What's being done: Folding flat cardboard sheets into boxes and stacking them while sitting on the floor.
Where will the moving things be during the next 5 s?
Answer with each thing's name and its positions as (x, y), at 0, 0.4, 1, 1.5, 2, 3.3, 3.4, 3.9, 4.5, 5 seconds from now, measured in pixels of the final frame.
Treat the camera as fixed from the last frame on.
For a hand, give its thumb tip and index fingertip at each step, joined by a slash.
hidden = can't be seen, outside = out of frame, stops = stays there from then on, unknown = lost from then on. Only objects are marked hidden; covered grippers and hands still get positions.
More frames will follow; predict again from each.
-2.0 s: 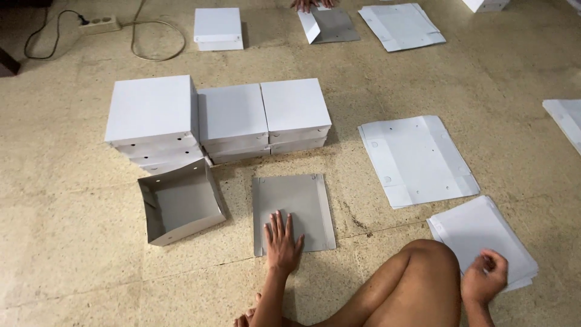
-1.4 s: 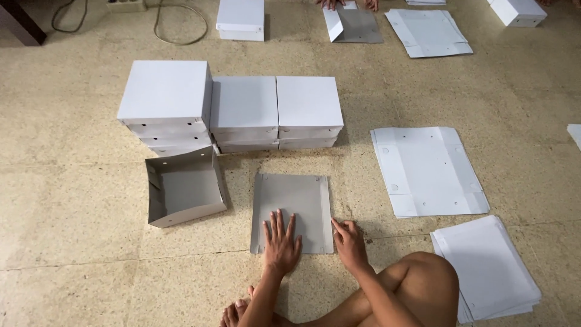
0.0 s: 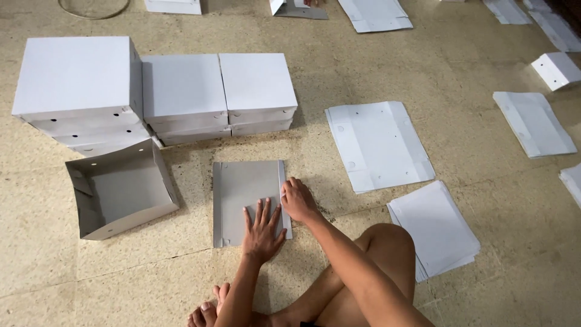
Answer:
left hand: (287, 230)/(282, 206) (287, 226)/(277, 199) (288, 232)/(274, 206) (231, 212)/(216, 198) (233, 211)/(230, 206) (241, 180)/(229, 161) (240, 178)/(225, 157) (219, 212)/(220, 190) (232, 187)/(226, 191) (229, 182)/(227, 169)
right hand: (285, 195)/(285, 192) (276, 184)/(276, 164) (277, 198)/(278, 180) (283, 202)/(278, 184) (281, 199)/(277, 184) (263, 176)/(274, 153) (267, 173)/(276, 154) (286, 189)/(286, 173) (270, 176)/(268, 167) (268, 172)/(269, 155)

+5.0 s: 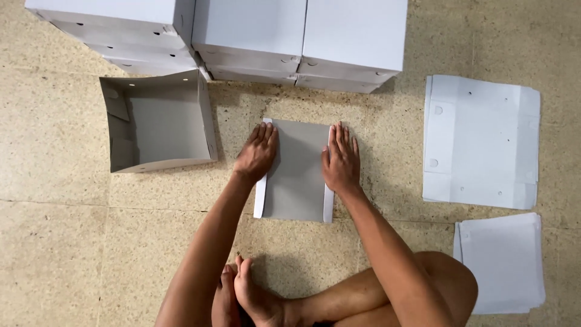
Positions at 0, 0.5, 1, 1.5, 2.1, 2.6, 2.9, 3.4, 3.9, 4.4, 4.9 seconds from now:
grey and white cardboard box lid: (297, 170) (298, 173) (299, 167) (297, 168) (301, 180) (307, 178) (307, 178) (308, 173) (306, 173) (306, 164) (306, 165)
left hand: (274, 144)/(275, 128) (238, 193)/(240, 169) (269, 188)/(270, 167) (268, 188)/(270, 166) (248, 221)/(261, 203) (262, 235)/(264, 211) (260, 223)/(264, 209) (262, 206)/(260, 208) (274, 224)/(259, 214) (271, 211)/(275, 196) (288, 208)/(275, 200)
right hand: (324, 147)/(331, 126) (373, 201)/(380, 180) (330, 183)/(332, 163) (328, 183)/(332, 163) (355, 227)/(350, 207) (346, 231)/(344, 214) (353, 226)/(344, 215) (347, 219)/(347, 217) (331, 230)/(344, 217) (330, 211)/(341, 219) (324, 207)/(342, 201)

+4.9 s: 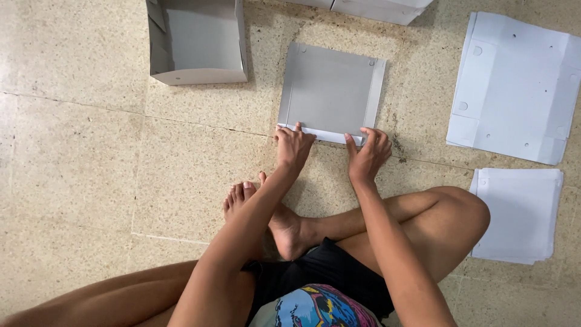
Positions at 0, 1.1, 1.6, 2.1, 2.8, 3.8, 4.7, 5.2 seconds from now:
grey and white cardboard box lid: (331, 94) (336, 86) (335, 89) (314, 103) (312, 107) (311, 104) (305, 105) (306, 106)
left hand: (309, 138)/(297, 131) (328, 107)/(321, 82) (325, 108)/(334, 84) (338, 144)/(336, 105) (340, 141)/(353, 123) (352, 142)/(356, 134) (342, 131)/(342, 102) (338, 130)/(342, 103)
right hand: (345, 135)/(364, 130) (354, 109)/(349, 103) (350, 108)/(351, 92) (361, 145)/(378, 126) (367, 148)/(373, 132) (360, 128)/(366, 114) (356, 123)/(357, 123) (344, 93)/(345, 92)

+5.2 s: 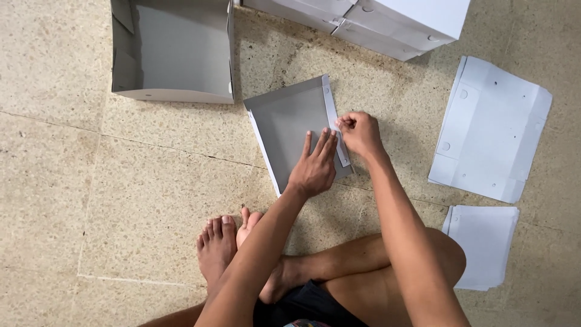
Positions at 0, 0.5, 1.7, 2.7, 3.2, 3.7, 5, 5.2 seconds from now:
grey and white cardboard box lid: (298, 134) (296, 134) (298, 133) (315, 137) (314, 147) (315, 155) (314, 145) (313, 143)
left hand: (331, 165)/(337, 137) (330, 165)/(335, 137) (331, 166)/(337, 137) (336, 168)/(349, 150) (280, 188)/(257, 159) (264, 173)/(264, 154) (269, 184)/(267, 158) (266, 177)/(263, 158)
right hand: (338, 123)/(338, 122) (328, 91)/(335, 85) (356, 139)/(354, 124) (346, 196)/(356, 182) (347, 194)/(350, 187) (337, 225)/(338, 211) (336, 196)/(340, 192) (337, 195)/(341, 193)

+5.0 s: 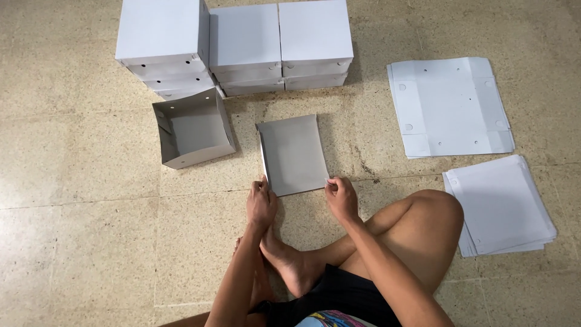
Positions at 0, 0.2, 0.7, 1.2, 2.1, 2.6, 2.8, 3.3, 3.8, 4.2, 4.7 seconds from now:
grey and white cardboard box lid: (293, 155) (293, 155) (294, 153) (296, 153) (303, 162) (289, 159) (288, 148) (324, 137) (326, 142) (320, 145) (347, 163)
left hand: (271, 194)/(265, 178) (269, 191)/(264, 180) (269, 188)/(267, 184) (270, 186)/(268, 185) (321, 209)/(318, 202) (313, 202)/(312, 200) (306, 188)/(305, 188) (284, 159)/(289, 155) (292, 167)/(298, 166) (294, 164)/(283, 158) (297, 173)/(283, 170)
right hand: (326, 188)/(329, 184) (326, 187)/(328, 184) (327, 188)/(323, 176) (327, 181)/(325, 176) (322, 200)/(325, 207) (317, 193)/(315, 196) (339, 169)/(345, 161) (377, 162)/(384, 144) (373, 153)/(375, 146) (352, 166)/(360, 152) (385, 180)/(387, 173)

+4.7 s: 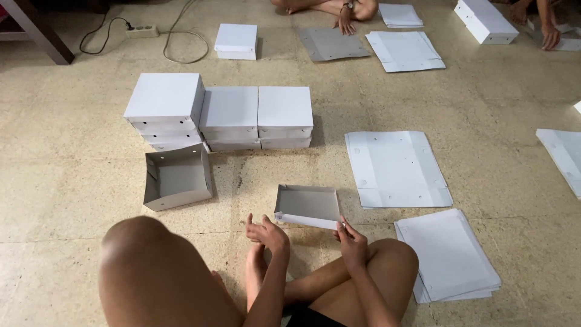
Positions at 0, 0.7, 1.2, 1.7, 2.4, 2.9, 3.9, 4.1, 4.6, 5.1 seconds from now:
grey and white cardboard box lid: (308, 206) (344, 191) (472, 185) (398, 148) (301, 142) (302, 194) (283, 185) (284, 185) (278, 182) (267, 166)
left hand: (265, 214)/(253, 212) (299, 195)/(305, 192) (261, 203)/(267, 195) (236, 216)/(240, 209) (224, 221)/(226, 208) (236, 214)/(227, 206) (253, 226)/(254, 207) (251, 220)/(255, 200) (258, 215)/(254, 199) (248, 196)/(239, 188)
right hand: (339, 222)/(342, 217) (377, 224)/(373, 217) (313, 201)/(319, 199) (265, 176)/(268, 181) (334, 152)/(339, 142) (330, 227)/(329, 212) (351, 199)/(350, 191) (332, 216)/(330, 208) (300, 215)/(309, 205) (295, 178)/(301, 168)

